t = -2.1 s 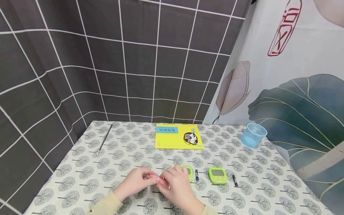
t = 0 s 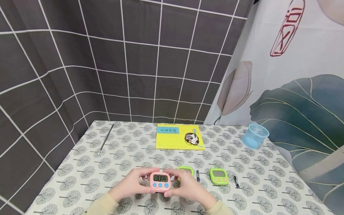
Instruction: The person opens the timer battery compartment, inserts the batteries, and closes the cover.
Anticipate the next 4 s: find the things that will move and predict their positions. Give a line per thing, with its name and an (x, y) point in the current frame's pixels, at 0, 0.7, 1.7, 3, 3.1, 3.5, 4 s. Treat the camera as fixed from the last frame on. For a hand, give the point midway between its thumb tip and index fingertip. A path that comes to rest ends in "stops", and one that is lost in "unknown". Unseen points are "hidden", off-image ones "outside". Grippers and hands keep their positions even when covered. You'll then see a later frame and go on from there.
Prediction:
pink digital timer: (160, 182) (159, 179) (156, 176) (150, 174) stops
left hand: (159, 180) (156, 179) (153, 176) (150, 176) stops
right hand: (165, 184) (164, 181) (162, 178) (154, 179) (154, 179) (155, 178) (156, 176)

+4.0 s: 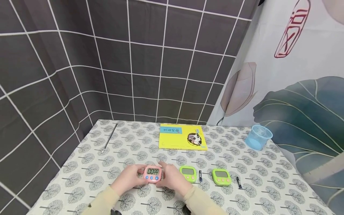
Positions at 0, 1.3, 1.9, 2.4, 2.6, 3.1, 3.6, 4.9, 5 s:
left hand: (151, 176) (173, 174) (183, 179) (186, 178) (187, 178) (187, 176) (187, 176) (188, 170) (188, 171)
right hand: (159, 175) (178, 173) (188, 175) (194, 175) (194, 176) (193, 176) (193, 175) (195, 168) (196, 169)

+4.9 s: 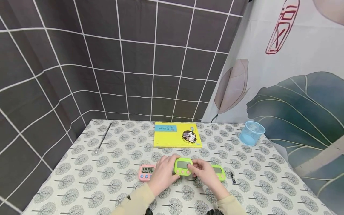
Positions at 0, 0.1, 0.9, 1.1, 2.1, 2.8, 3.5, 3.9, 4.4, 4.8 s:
right hand: (190, 166) (190, 166) (191, 166) (190, 166) (187, 170) (184, 176) (182, 178) (181, 179) stops

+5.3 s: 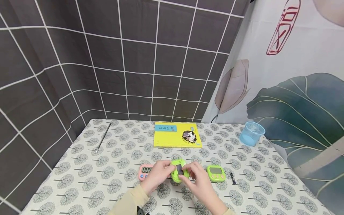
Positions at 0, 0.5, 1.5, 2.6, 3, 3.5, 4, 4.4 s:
green digital timer: (180, 171) (179, 175) (181, 179) stops
green battery cover: hidden hidden (186, 179) (187, 178) (188, 177) (189, 180) (191, 184) (191, 196)
right hand: (183, 175) (186, 172) (186, 179) (187, 174) (187, 173) (189, 174) (190, 176) (191, 188)

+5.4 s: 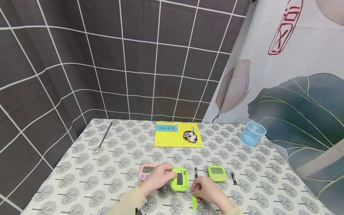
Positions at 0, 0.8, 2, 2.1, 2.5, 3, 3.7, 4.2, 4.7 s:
black AAA battery: (196, 173) (196, 173) (196, 175) (195, 175) (192, 169) (188, 173) (184, 179) stops
right hand: (195, 196) (198, 178) (196, 179) (195, 178) (194, 172) (190, 175) (185, 181) (184, 180) (185, 177)

